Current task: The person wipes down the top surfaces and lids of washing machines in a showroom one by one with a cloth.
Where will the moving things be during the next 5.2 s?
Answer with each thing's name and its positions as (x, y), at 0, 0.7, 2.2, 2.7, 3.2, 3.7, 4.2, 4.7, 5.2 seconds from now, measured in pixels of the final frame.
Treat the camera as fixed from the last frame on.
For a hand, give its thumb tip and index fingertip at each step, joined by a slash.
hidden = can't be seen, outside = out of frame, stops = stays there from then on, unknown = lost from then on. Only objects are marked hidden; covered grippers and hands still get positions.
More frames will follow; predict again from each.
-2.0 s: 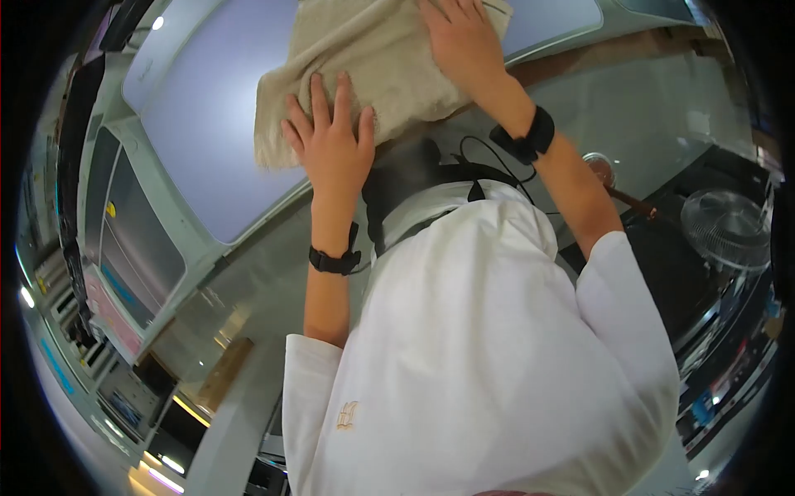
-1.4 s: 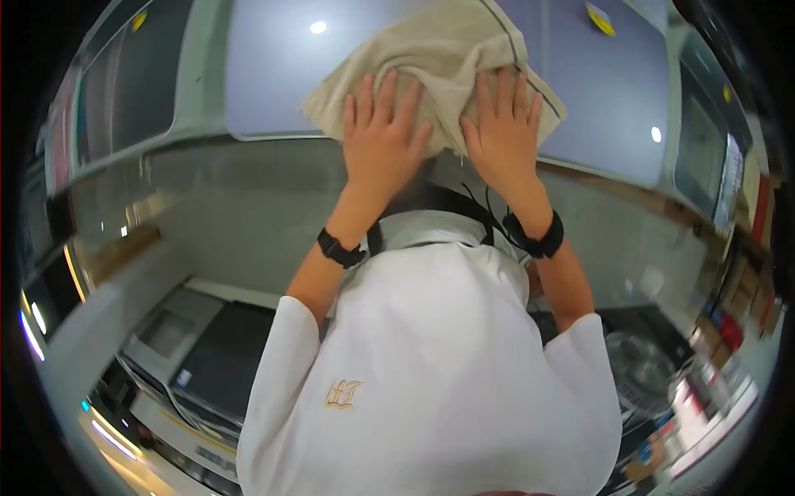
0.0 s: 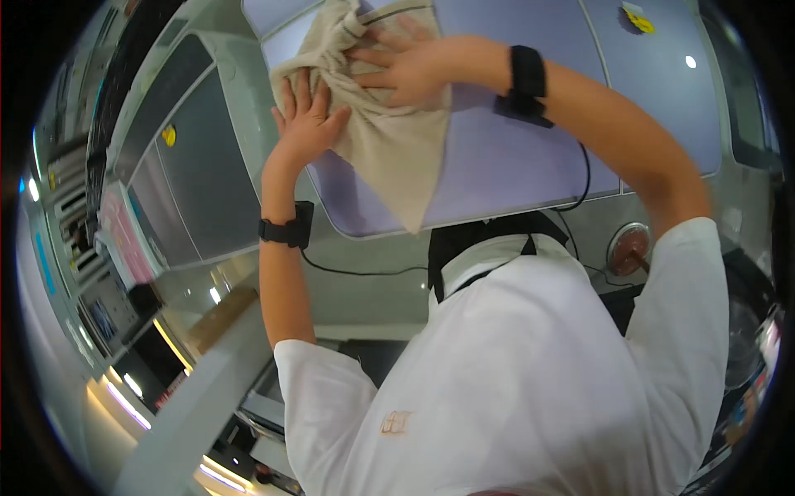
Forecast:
beige cleaning cloth: (366, 109) (369, 134) (633, 140) (737, 132) (733, 129) (725, 118) (748, 149) (719, 129) (720, 119)
left hand: (346, 107)/(321, 76) (358, 155)/(344, 115) (602, 187)/(631, 156) (718, 167)/(731, 140) (730, 161)/(737, 131) (726, 150)/(729, 120) (722, 150)/(732, 125) (702, 148)/(712, 122) (710, 125)/(708, 92)
right hand: (387, 104)/(356, 79) (385, 165)/(373, 124) (626, 196)/(639, 176) (747, 179)/(752, 167) (761, 159)/(762, 145) (733, 138)/(735, 139) unknown

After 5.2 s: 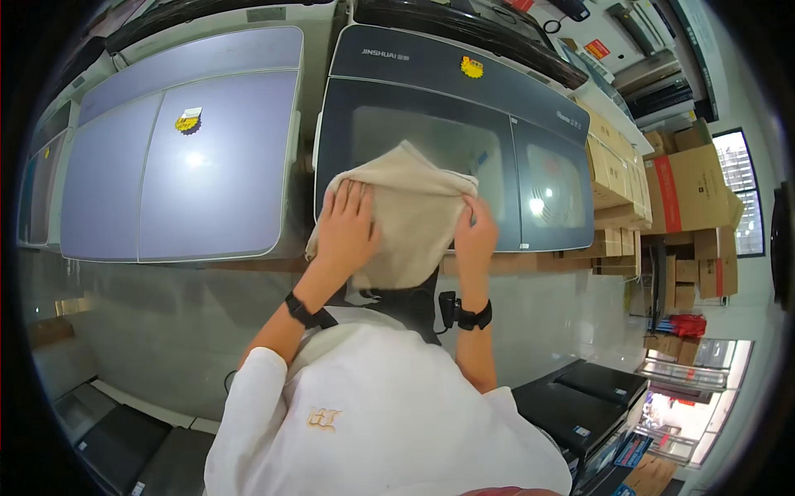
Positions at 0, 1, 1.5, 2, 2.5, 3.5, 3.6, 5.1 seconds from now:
beige cleaning cloth: (397, 213) (391, 211) (401, 221) (386, 206) (380, 191) (386, 170) (381, 171) (440, 207)
left hand: (374, 226)/(366, 187) (385, 238)/(377, 211) (390, 235)/(385, 207) (363, 224)/(361, 190) (370, 222)/(360, 183) (366, 166)/(364, 127) (365, 169)/(361, 132) (414, 245)/(420, 203)
right hand: (460, 215)/(465, 198) (438, 211)/(441, 200) (479, 222)/(485, 212) (405, 244)/(410, 222) (399, 234)/(399, 214) (403, 171)/(407, 156) (395, 196)/(397, 176) (447, 242)/(462, 223)

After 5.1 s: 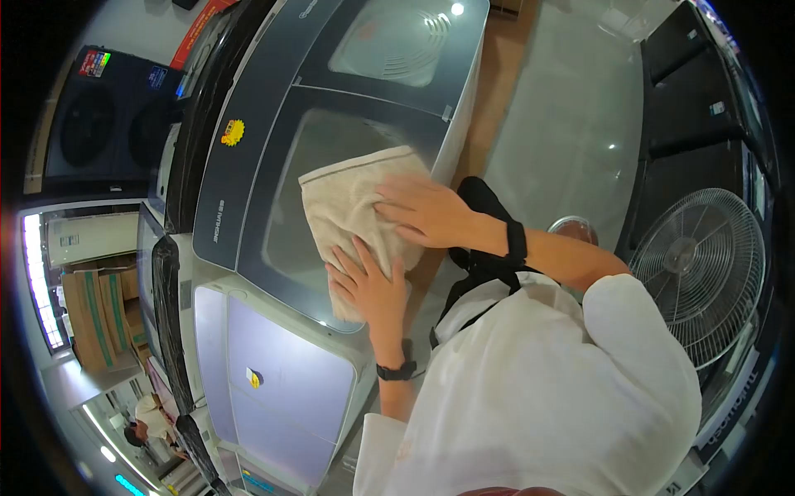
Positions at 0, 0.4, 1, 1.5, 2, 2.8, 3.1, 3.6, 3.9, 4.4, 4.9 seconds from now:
beige cleaning cloth: (360, 223) (365, 197) (408, 88) (447, 25) outside outside (688, 31) hidden hidden (746, 108) (748, 108)
left hand: (396, 257)/(353, 239) (409, 236)/(356, 217) (451, 138)/(406, 112) (475, 74)/(443, 41) (496, 32)/(474, 14) outside (666, 23)/(676, 16) unknown
right hand: (399, 230)/(381, 209) (401, 212)/(384, 188) (447, 99)/(432, 76) (476, 36)/(463, 22) outside outside (706, 49)/(707, 47) unknown

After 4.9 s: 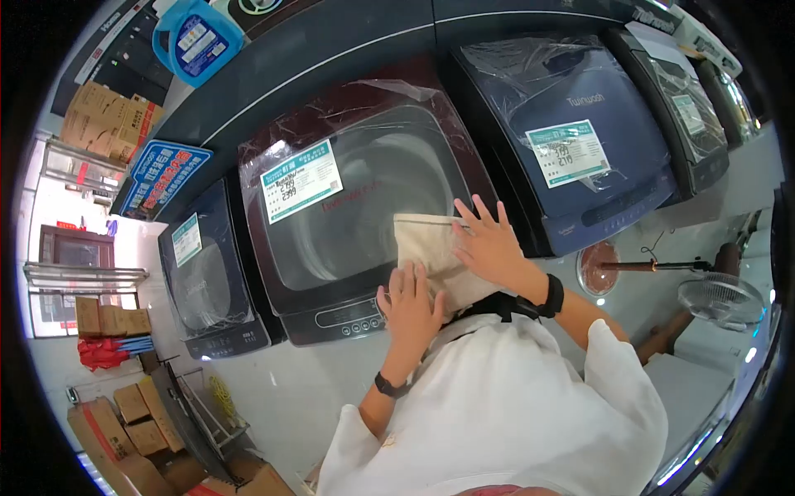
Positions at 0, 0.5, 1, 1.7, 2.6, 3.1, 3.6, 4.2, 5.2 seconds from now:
beige cleaning cloth: (442, 258) (438, 256) (423, 264) (403, 257) (397, 249) (417, 241) (431, 213) (432, 195) (364, 230)
left hand: (437, 293)/(420, 264) (448, 288)/(425, 260) (429, 284)/(400, 261) (384, 233)/(355, 217) (396, 293)/(373, 270) (422, 272)/(404, 251) (421, 205)/(412, 194) (417, 203)/(412, 188) (338, 267)/(327, 242)
right hand: (462, 253)/(458, 221) (460, 260)/(456, 235) (434, 260)/(429, 235) (438, 259)/(442, 228) (430, 270)/(423, 241) (459, 266)/(450, 250) (460, 194)/(453, 184) (446, 160)/(446, 156) (414, 229)/(400, 222)

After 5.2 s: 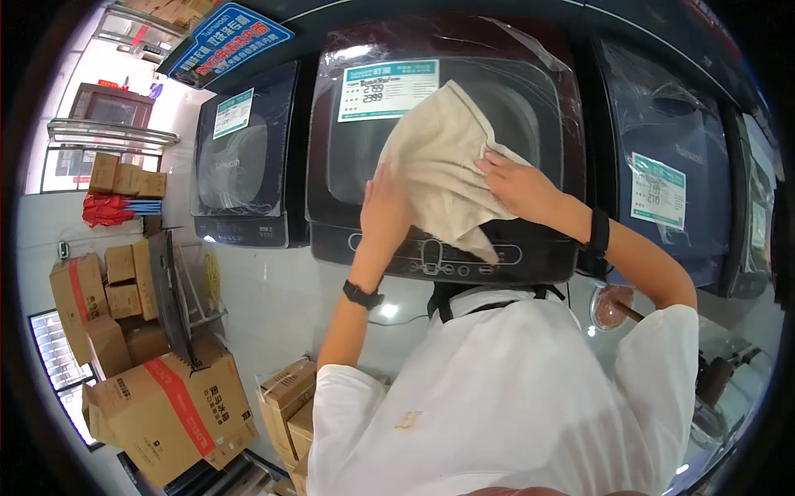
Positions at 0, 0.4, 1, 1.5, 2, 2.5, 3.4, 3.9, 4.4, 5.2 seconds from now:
beige cleaning cloth: (445, 167) (383, 167) (434, 168) (474, 142) (502, 111) (474, 152) (333, 160) (348, 157) (396, 204) (457, 217)
left hand: (399, 194)/(398, 164) (361, 193)/(355, 165) (422, 207)/(415, 178) (472, 162)/(467, 133) (504, 119)/(497, 95) (459, 187)/(457, 159) (334, 203)/(313, 179) (342, 186)/(331, 168) (371, 245)/(364, 223) (424, 242)/(434, 211)
right hand: (498, 189)/(488, 176) (416, 197)/(403, 186) (476, 174)/(473, 164) (508, 126)/(501, 107) (539, 93)/(530, 74) (506, 178)/(494, 158) (383, 154)/(369, 145) (417, 162)/(413, 159) (471, 219)/(470, 211) (510, 246)/(507, 219)

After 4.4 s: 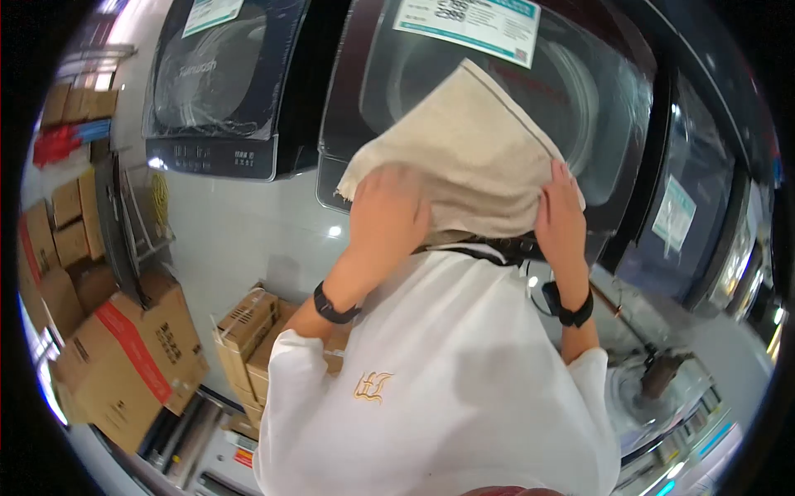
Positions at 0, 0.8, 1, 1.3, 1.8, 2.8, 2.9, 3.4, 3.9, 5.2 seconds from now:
beige cleaning cloth: (462, 159) (525, 190) (540, 198) (608, 218) (662, 251) (671, 227) (671, 229) (669, 237) (663, 245) (560, 215)
left hand: (425, 206)/(419, 175) (479, 208)/(502, 177) (496, 209)/(524, 184) (571, 227)/(596, 204) (647, 257)/(664, 242) (667, 228)/(682, 211) (667, 228)/(682, 212) (664, 237)/(676, 224) (648, 252)/(664, 238) (541, 230)/(530, 199)
right hand: (541, 199)/(542, 189) (563, 233)/(572, 207) (570, 242)/(579, 220) (623, 257)/(637, 237) (658, 275)/(669, 263) (671, 247)/(677, 238) (670, 252)/(677, 243) (667, 261)/(676, 251) (664, 269)/(671, 258) (578, 239)/(577, 224)

